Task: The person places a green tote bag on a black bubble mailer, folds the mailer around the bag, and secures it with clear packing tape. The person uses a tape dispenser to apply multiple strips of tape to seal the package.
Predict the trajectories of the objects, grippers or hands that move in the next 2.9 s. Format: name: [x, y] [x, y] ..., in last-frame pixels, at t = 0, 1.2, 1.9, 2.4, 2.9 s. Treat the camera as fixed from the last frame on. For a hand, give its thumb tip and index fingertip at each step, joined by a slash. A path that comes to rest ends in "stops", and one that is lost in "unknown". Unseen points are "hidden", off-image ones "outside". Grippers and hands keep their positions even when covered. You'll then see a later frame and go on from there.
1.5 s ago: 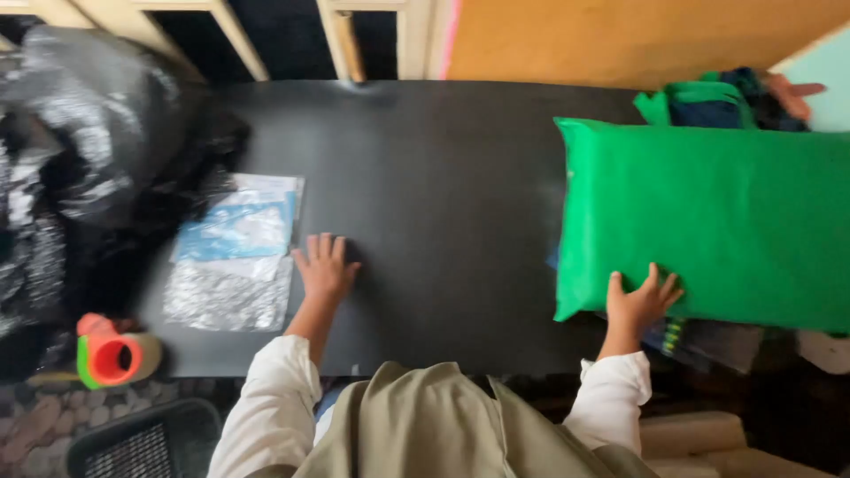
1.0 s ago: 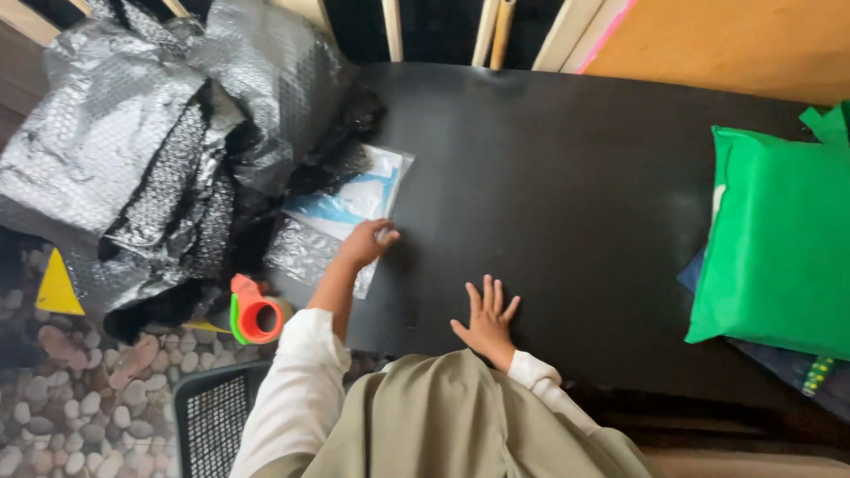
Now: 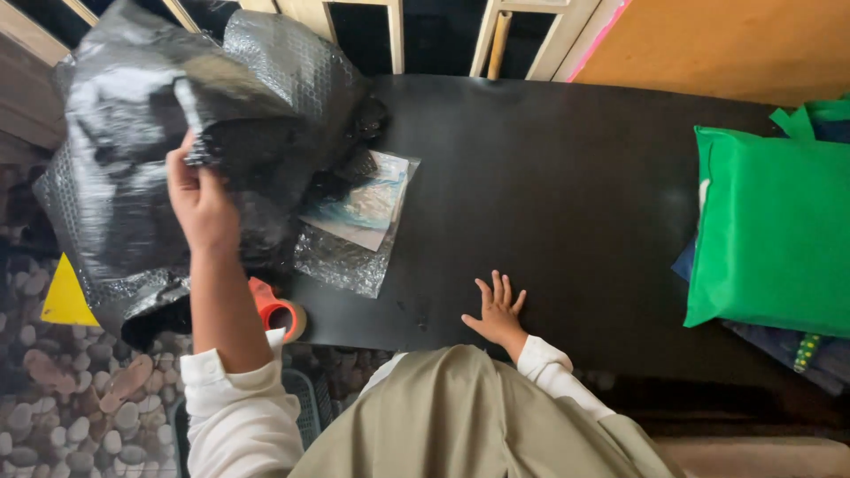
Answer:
black bubble wrap sheet: [166, 153] [530, 245] [543, 125] [533, 185] [520, 194]
left hand: [206, 163]/[210, 160] [280, 257]/[280, 243] [449, 273]/[426, 255] [474, 280]/[455, 265] [403, 269]/[393, 263]
right hand: [464, 319]/[478, 280] [814, 241]/[819, 183] [557, 274]/[565, 223] [487, 319]/[512, 259] [540, 316]/[554, 285]

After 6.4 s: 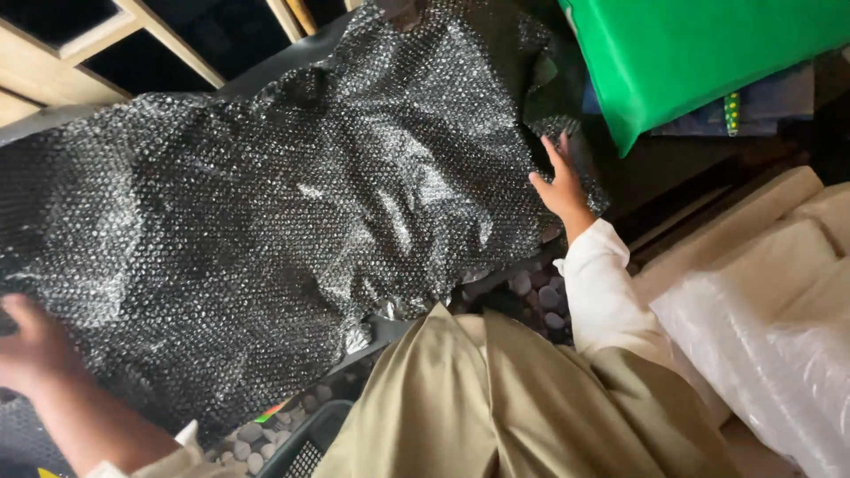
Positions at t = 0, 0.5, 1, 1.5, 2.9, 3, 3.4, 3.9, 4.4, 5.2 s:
green tote bag: [697, 46] [697, 46] outside outside [596, 48] [529, 83] [370, 198] [386, 181] [404, 172] [434, 154]
black bubble wrap sheet: [286, 219] [465, 111] [517, 60] [411, 78] [411, 78] [411, 78] [411, 78] [411, 78] [411, 78] [421, 172]
right hand: [533, 175]/[546, 138] [604, 116]/[622, 107] [631, 41]/[639, 46] [655, 17]/[667, 25] [802, 67]/[791, 95] [729, 103]/[722, 119] [522, 191]/[527, 195] [542, 167]/[548, 162] [625, 81]/[644, 61] [746, 21]/[748, 26]

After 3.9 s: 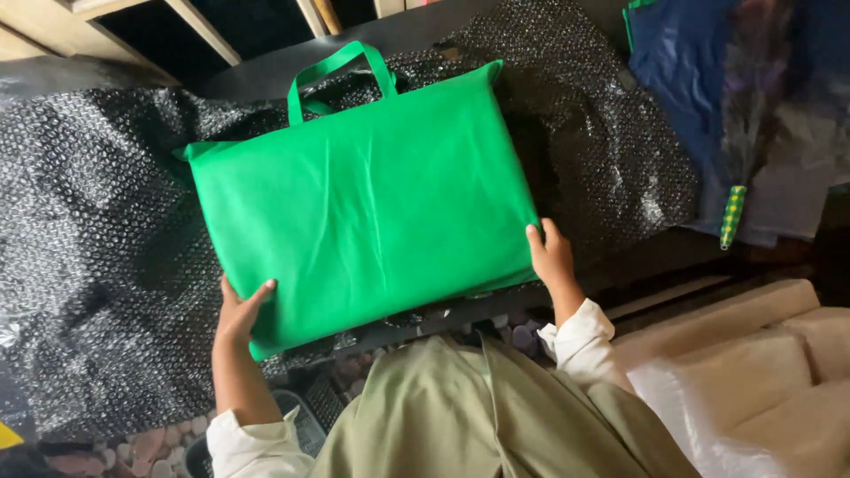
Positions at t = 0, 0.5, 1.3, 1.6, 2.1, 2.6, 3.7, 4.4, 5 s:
green tote bag: [365, 212] [391, 200] [425, 189] [434, 188] [433, 200] [429, 207] [447, 180] stops
black bubble wrap sheet: [339, 219] [339, 219] [414, 199] [423, 193] [427, 202] [436, 195] [441, 191] [432, 186] [432, 186]
left hand: [275, 278]/[229, 269] [296, 256]/[257, 258] [329, 244]/[291, 250] [341, 244]/[305, 248] [338, 249]/[300, 253] [337, 252]/[302, 253] [412, 79]/[382, 76] [348, 106]/[323, 86] [342, 251]/[307, 244]
right hand: [531, 227]/[540, 221] [636, 161]/[660, 145] [775, 127]/[777, 132] [741, 133]/[785, 108] [596, 43]/[611, 12] [635, 13]/[640, 18] [466, 39]/[466, 37] [546, 21]/outside [576, 165]/[600, 150]

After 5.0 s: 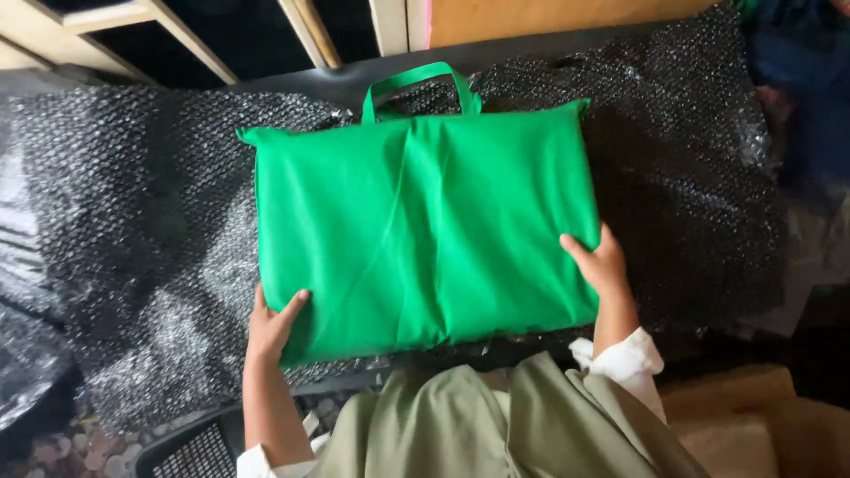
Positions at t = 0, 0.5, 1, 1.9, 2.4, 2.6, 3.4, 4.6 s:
black bubble wrap sheet: [412, 226] [412, 226] [404, 231] [400, 256] [397, 214] [393, 206] [393, 222] [405, 212]
left hand: [308, 291]/[276, 278] [249, 297]/[228, 292] [117, 367]/[70, 376] [85, 375]/[78, 354] [453, 310]/[450, 288] [454, 325]/[451, 294] [381, 335]/[352, 291] [475, 304]/[473, 258]
right hand: [557, 235]/[584, 220] [514, 251]/[553, 220] [352, 323]/[341, 321] [358, 343]/[355, 330] [445, 266]/[463, 241] [440, 283]/[456, 251] [454, 289]/[452, 279] [761, 290]/[757, 300]

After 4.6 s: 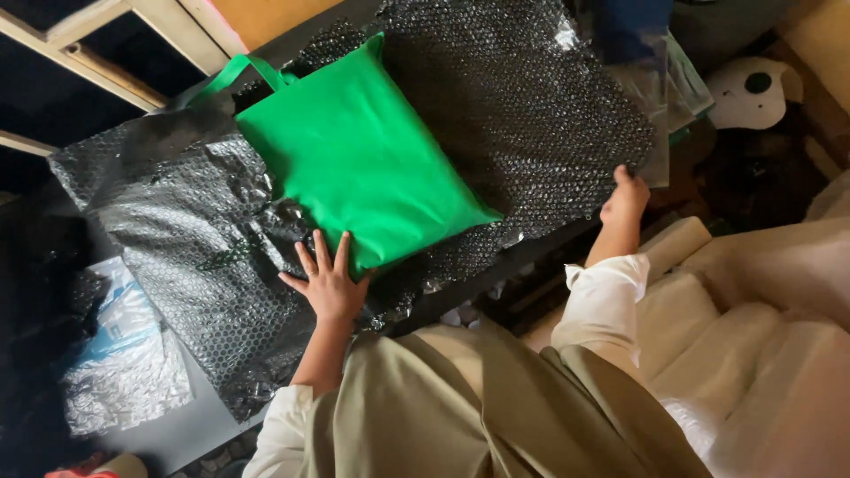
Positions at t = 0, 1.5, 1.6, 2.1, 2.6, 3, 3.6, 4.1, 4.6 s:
black bubble wrap sheet: [299, 219] [282, 243] [284, 241] [293, 226] [283, 213] [271, 203] [272, 229] [272, 223] [277, 224]
left hand: [371, 276]/[347, 235] [326, 250]/[314, 250] [328, 251]/[315, 252] [328, 254]/[314, 256] [328, 249]/[316, 254] [313, 257]/[304, 243] [325, 259]/[281, 215] stops
right hand: [617, 158]/[624, 169] [410, 213]/[414, 193] [407, 193]/[413, 184] [394, 61]/[407, 66] [354, 46]/[364, 43] [312, 225]/[307, 192] [322, 226]/[321, 221] [302, 260]/[306, 260] [302, 204]/[319, 210]

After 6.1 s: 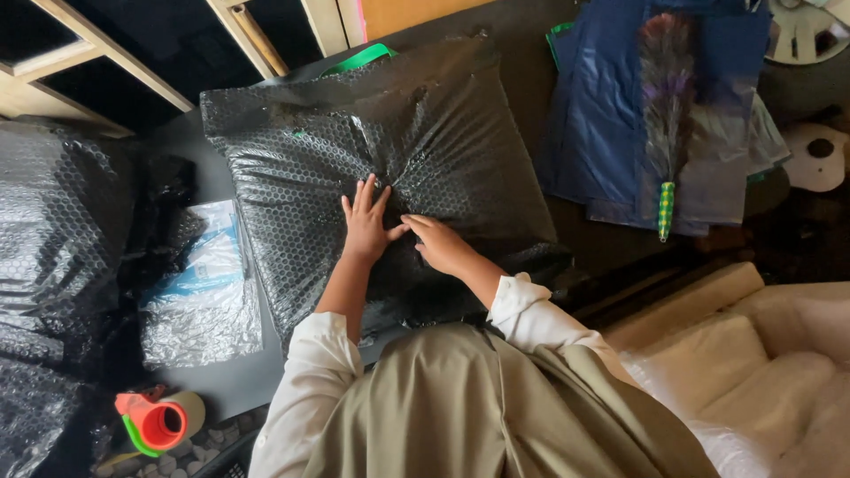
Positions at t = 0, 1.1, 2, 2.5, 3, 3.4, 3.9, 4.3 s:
black bubble wrap sheet: [385, 193] [375, 219] stops
orange and green tape dispenser: [159, 420] [159, 413] [351, 322] [367, 324] [371, 310] [375, 313] [372, 313] [396, 327]
left hand: [410, 229]/[389, 188] [196, 398]/[129, 423] [358, 369]/[316, 317] [380, 365]/[344, 320] [384, 342]/[370, 349] [379, 335]/[373, 345] [398, 360]/[379, 343] [395, 379]/[387, 373]
right hand: [417, 248]/[404, 218] [415, 261]/[400, 224] [374, 296]/[366, 261] [381, 290]/[381, 284] [385, 282]/[393, 280] [381, 297]/[397, 291] [400, 286]/[424, 291] [419, 228]/[447, 231]

